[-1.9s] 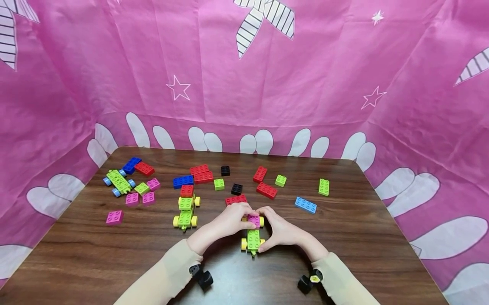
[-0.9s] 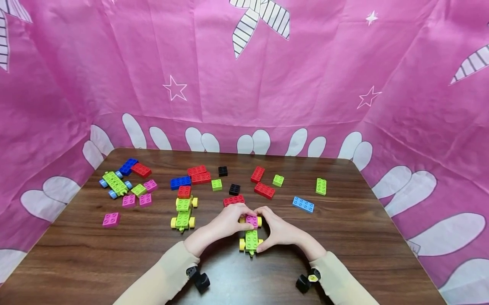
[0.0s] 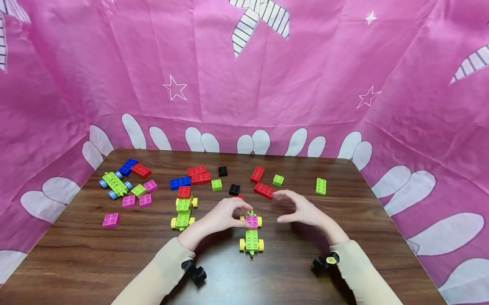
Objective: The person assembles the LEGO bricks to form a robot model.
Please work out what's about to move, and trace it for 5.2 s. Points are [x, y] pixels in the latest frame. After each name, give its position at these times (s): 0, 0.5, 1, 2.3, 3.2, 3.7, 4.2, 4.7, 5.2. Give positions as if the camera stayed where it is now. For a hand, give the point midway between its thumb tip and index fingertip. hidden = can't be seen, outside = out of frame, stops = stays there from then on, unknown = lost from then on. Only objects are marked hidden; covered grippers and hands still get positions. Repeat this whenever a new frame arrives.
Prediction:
long lime green brick: [321, 186] [321, 186] [321, 186] [321, 185] [295, 179] [270, 194] [257, 210] [253, 217] [252, 219]
left hand: [255, 220] [256, 223] [255, 225] [255, 225] [256, 225] [255, 225] [253, 224] [250, 228] [249, 230]
right hand: [282, 209] [313, 187] [325, 184] [328, 185] [300, 180] [275, 196] [260, 212] [255, 221] [253, 224]

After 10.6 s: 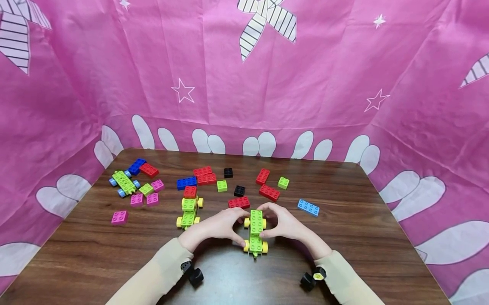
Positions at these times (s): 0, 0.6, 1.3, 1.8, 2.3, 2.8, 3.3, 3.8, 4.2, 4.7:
left hand: [254, 231] [253, 231] [251, 230] [252, 232] [252, 233] [253, 236] [252, 236] [245, 218] [218, 173] [205, 171]

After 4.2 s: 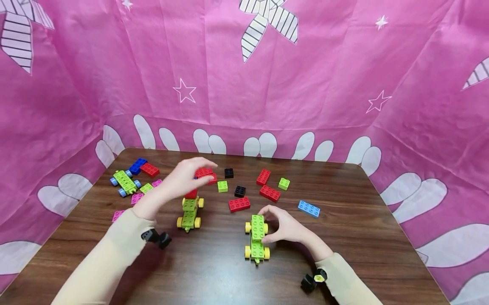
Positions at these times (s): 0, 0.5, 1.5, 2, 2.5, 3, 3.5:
left hand: [219, 173] [205, 172] [206, 184] [205, 184] [201, 178] [188, 168] [159, 171]

